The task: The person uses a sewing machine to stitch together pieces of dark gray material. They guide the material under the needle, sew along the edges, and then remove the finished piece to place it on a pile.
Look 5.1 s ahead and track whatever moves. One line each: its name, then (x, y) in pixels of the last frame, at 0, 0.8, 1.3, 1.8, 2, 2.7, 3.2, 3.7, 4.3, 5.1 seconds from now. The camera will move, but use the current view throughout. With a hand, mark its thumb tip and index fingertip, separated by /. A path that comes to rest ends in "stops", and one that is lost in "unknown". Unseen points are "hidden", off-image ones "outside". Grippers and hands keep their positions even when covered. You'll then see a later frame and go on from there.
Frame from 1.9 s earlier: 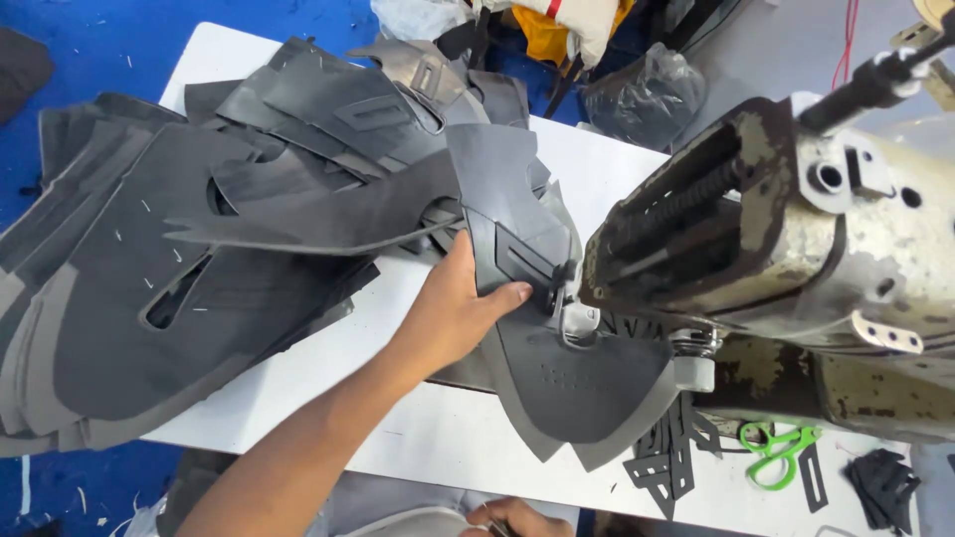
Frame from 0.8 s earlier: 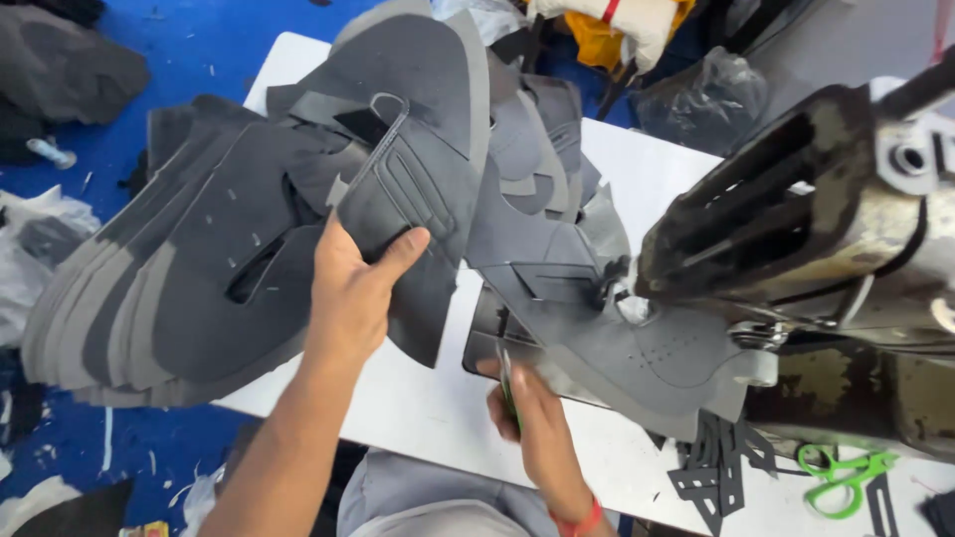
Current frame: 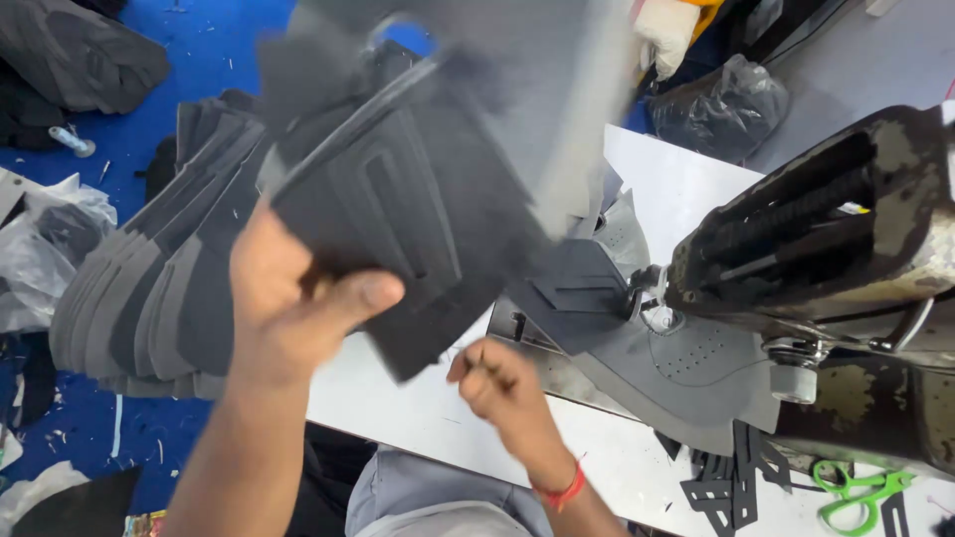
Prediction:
green thread snips: (485, 365) (689, 381) (691, 379) (691, 371) (694, 347) (694, 431) (713, 388) (714, 386) (719, 339) hidden
dark gray shoe upper: (627, 331) (614, 356) (623, 346) (622, 313) (625, 287) (575, 330) (622, 357) (622, 355) (627, 307) (645, 269)
left hand: (410, 261)/(382, 175) (634, 356)/(618, 289) (635, 348)/(627, 282) (639, 319)/(635, 245) (639, 306)/(632, 228) (610, 393)/(588, 427) (627, 332)/(618, 276) (624, 327)/(613, 274) (634, 268)/(630, 221) (648, 250)/(652, 231)
right hand: (475, 368)/(465, 377) (652, 367)/(674, 329) (651, 367)/(676, 329) (651, 353)/(678, 318) (657, 331)/(675, 305) (661, 398)/(692, 346) (674, 380)/(682, 341) (675, 373)/(684, 339) (684, 316)/(682, 303) (718, 319)/(735, 304)

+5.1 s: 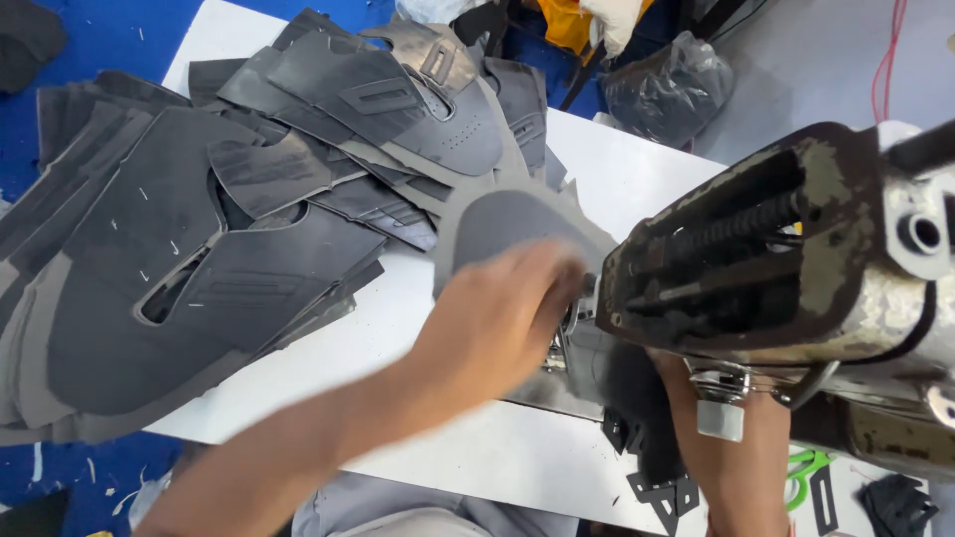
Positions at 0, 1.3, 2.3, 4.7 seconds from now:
green thread snips: hidden (654, 393) (600, 429) hidden
dark gray shoe upper: (575, 306) (545, 327) (600, 227) (565, 240)
left hand: (574, 289)/(578, 269) (542, 354)/(532, 269) (567, 277)/(574, 204) outside/(584, 503)
right hand: (656, 353)/(675, 335) (613, 377)/(630, 347) (575, 407)/(581, 400) unknown

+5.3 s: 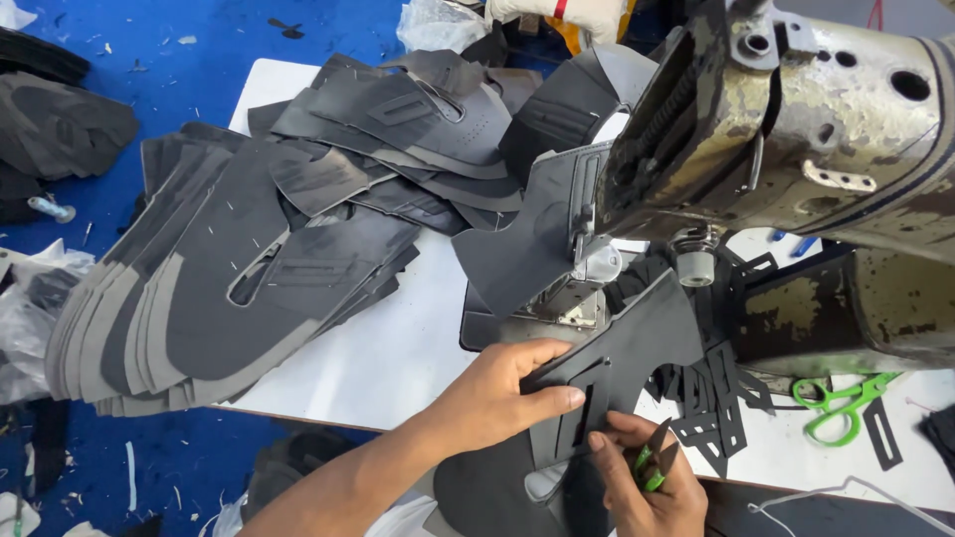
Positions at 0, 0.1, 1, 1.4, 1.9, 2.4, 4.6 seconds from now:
green thread snips: (654, 456) (652, 460) (664, 439) (643, 425) (623, 421) (619, 355) hidden
dark gray shoe upper: (575, 425) (576, 427) (566, 413) (560, 406) (555, 384) (547, 323) (555, 245)
black slotted trim strip: (585, 409) (584, 410) (563, 396) (557, 387) (552, 381) (547, 320) (533, 217)
left hand: (574, 397)/(591, 369) (578, 402)/(588, 370) (560, 386)/(567, 361) (553, 375)/(558, 349) (552, 353)/(544, 316) (554, 273)/(543, 278) (535, 233)/(501, 209)
right hand: (597, 441)/(615, 420) (595, 442)/(612, 422) (625, 426)/(617, 406) (603, 417)/(594, 397) (574, 417)/(580, 383) (566, 353)/(575, 322) (617, 448)/(628, 441)

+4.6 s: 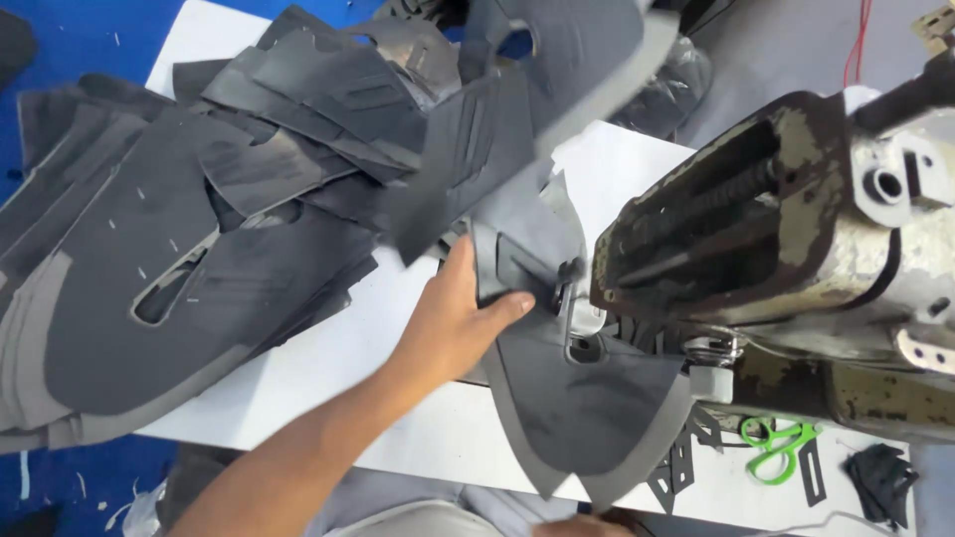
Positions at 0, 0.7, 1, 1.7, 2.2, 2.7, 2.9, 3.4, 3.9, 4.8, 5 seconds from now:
green thread snips: hidden (520, 499) (494, 470) (415, 379) (434, 474) (619, 433) (640, 387) (632, 394) (632, 372) (612, 431) (644, 417)
dark gray shoe upper: (507, 97) (376, 130) (368, 120) (212, 276) (354, 119) hidden hidden hidden hidden hidden hidden
dark gray shoe upper: (555, 340) (538, 370) (538, 370) (538, 370) (538, 370) (532, 389) (529, 399) (531, 389) (534, 328) (495, 362) (523, 397)
black slotted trim strip: (525, 272) (525, 275) (525, 275) (525, 275) (525, 275) (532, 337) (535, 366) (529, 353) (545, 308) (542, 356) (554, 367)
left hand: (526, 298)/(486, 254) (465, 183)/(442, 131) (418, 201)/(379, 132) (299, 340)/(294, 285) (263, 223)/(186, 92) (541, 371)/(538, 305) (550, 381)/(544, 315) (551, 386)/(538, 300) (556, 347)/(540, 255) unknown
right hand: (574, 493)/(586, 486) (477, 499)/(491, 477) (499, 481)/(487, 471) (438, 348)/(411, 381) (409, 468)/(409, 455) (576, 407)/(618, 356) (597, 378)/(614, 336) (590, 382)/(605, 342) (589, 359)/(609, 320) (568, 414)/(610, 351) (596, 409)/(612, 359)

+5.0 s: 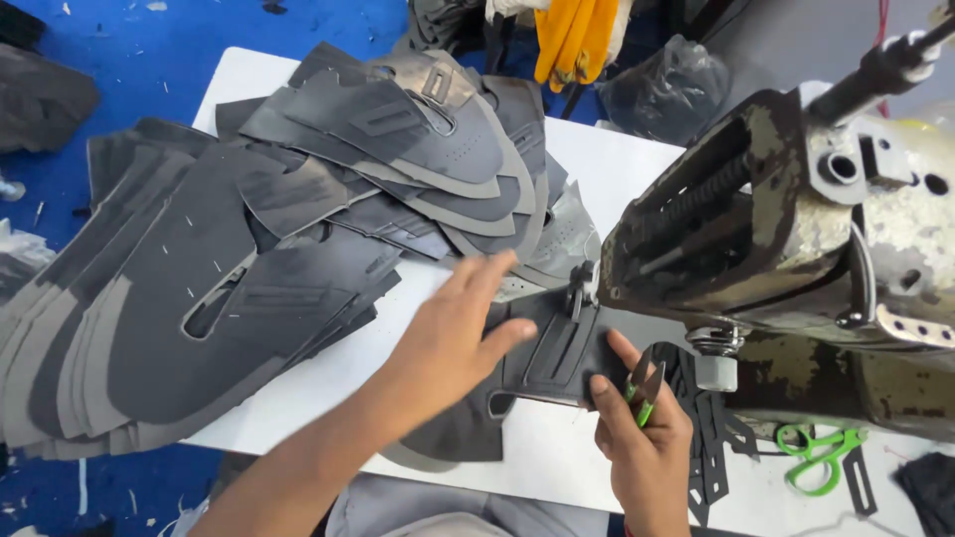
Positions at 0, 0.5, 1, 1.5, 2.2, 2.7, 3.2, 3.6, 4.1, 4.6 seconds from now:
green thread snips: (645, 391) (643, 377) (650, 336) (671, 321) (675, 366) (604, 413) (643, 358) (648, 336) (581, 419) (552, 473)
dark gray shoe upper: (530, 370) (537, 366) (547, 331) (521, 302) (570, 303) (555, 334) (546, 312) (546, 283) (563, 240) (536, 273)
black slotted trim strip: (561, 351) (576, 343) (581, 305) (594, 318) (611, 335) (582, 340) (584, 326) (581, 290) (594, 231) (590, 264)
left hand: (535, 331)/(521, 268) (539, 335)/(531, 281) (549, 289)/(545, 242) (561, 247)/(590, 211) (561, 345)/(544, 311) (551, 309)/(554, 290) (534, 330)/(522, 248) (539, 294)/(535, 213) (544, 270)/(552, 182) (367, 443)/(363, 430)
right hand: (599, 383)/(614, 340) (601, 362)/(614, 330) (611, 319)/(614, 302) (640, 297)/(651, 281) (641, 356)/(660, 343) (564, 401)/(578, 383) (608, 349)/(619, 328) (613, 313)/(616, 313) (567, 402)/(559, 394) (539, 459)/(543, 451)

